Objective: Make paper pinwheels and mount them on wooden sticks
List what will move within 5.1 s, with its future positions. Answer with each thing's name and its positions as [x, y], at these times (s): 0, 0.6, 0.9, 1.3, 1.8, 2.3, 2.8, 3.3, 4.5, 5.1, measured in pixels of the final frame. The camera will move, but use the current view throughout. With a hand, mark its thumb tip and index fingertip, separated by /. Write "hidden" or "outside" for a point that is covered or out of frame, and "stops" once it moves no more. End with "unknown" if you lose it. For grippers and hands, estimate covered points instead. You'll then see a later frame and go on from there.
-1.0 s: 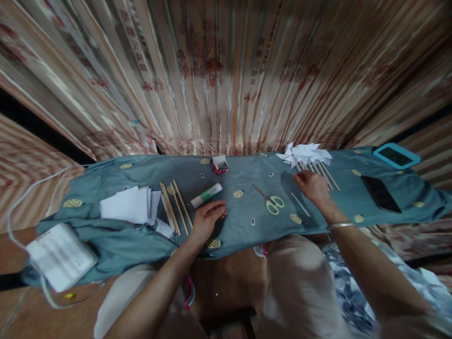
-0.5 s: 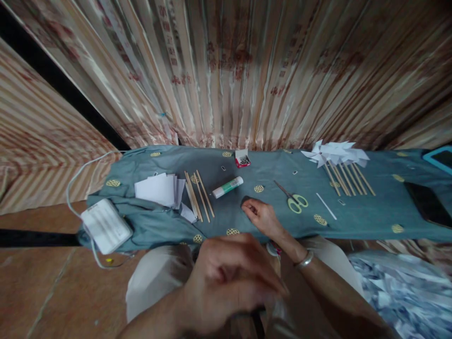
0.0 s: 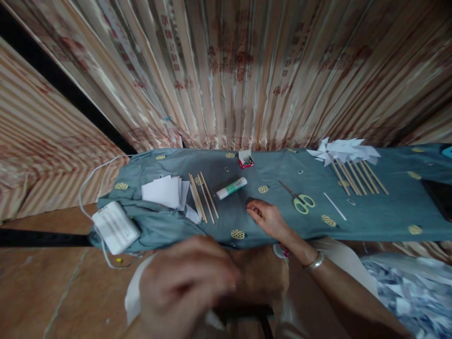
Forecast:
white paper square: [161, 190] [161, 190] [159, 189] [160, 190] [161, 189] [259, 208] [266, 211] [267, 212] [263, 205] [260, 204]
left hand: [206, 238]/[213, 242] [175, 206]/[174, 202] [171, 204]/[174, 203] [169, 200]/[169, 200] [167, 202]/[168, 202] [258, 232]/[264, 230] [266, 234]/[270, 221] [263, 233]/[262, 216] [257, 226]/[260, 210] [257, 231]/[261, 214]
right hand: [248, 210]/[246, 212] [249, 212]/[245, 211] [249, 212]/[245, 211] [249, 212]/[245, 211] [249, 212]/[246, 212] [275, 207]/[271, 207] [276, 205]/[268, 199] [275, 206]/[263, 202] [269, 209]/[267, 212] [264, 201]/[260, 203]

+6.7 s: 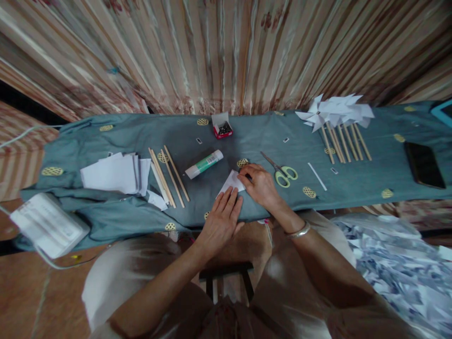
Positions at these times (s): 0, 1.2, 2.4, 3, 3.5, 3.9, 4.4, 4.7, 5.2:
white paper square: [232, 183] [235, 182] [242, 184] [246, 184] [244, 182] [242, 186] [240, 191] stops
left hand: [241, 220]/[242, 200] [237, 220]/[240, 199] [231, 192]/[237, 170] [233, 191]/[242, 188] [240, 198]/[241, 197] [234, 200]/[237, 197] [232, 203]/[237, 201] [229, 208]/[232, 205] [226, 202]/[229, 196]
right hand: [240, 175]/[238, 179] [243, 185]/[246, 170] [253, 173]/[244, 169] [248, 177]/[246, 181] [254, 178]/[253, 170] [263, 189]/[251, 172] [253, 200]/[241, 196] [252, 204]/[246, 204] [250, 193]/[247, 196]

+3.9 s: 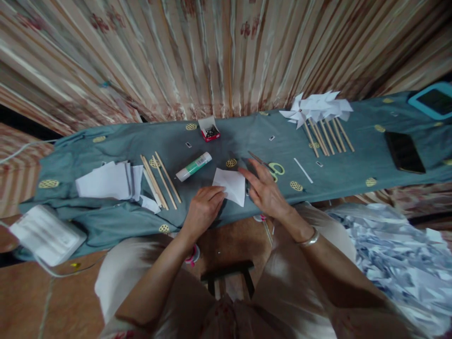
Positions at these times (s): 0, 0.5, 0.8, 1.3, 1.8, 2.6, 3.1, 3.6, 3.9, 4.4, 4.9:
left hand: [224, 199]/[227, 196] [221, 202]/[226, 199] [219, 206]/[222, 204] [217, 201]/[220, 196] [214, 199]/[215, 189] [217, 200]/[218, 187] [237, 218]/[235, 194] [238, 219]/[234, 194] [239, 219]/[234, 194] [239, 219]/[233, 194] [228, 221]/[225, 197]
right hand: [251, 186]/[238, 171] [241, 198]/[231, 194] [241, 202]/[235, 202] [239, 191]/[237, 194] [234, 185]/[234, 188] [234, 183]/[235, 187] [234, 183]/[235, 186] [234, 183]/[234, 184] [231, 186]/[232, 183] [235, 190]/[235, 177] [247, 187]/[245, 175]

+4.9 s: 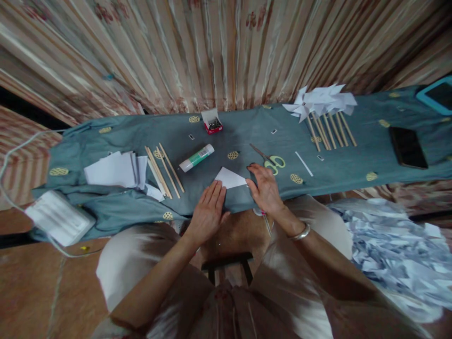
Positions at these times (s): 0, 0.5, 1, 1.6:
left hand: [228, 210]/[226, 187] [210, 213]/[209, 194] stops

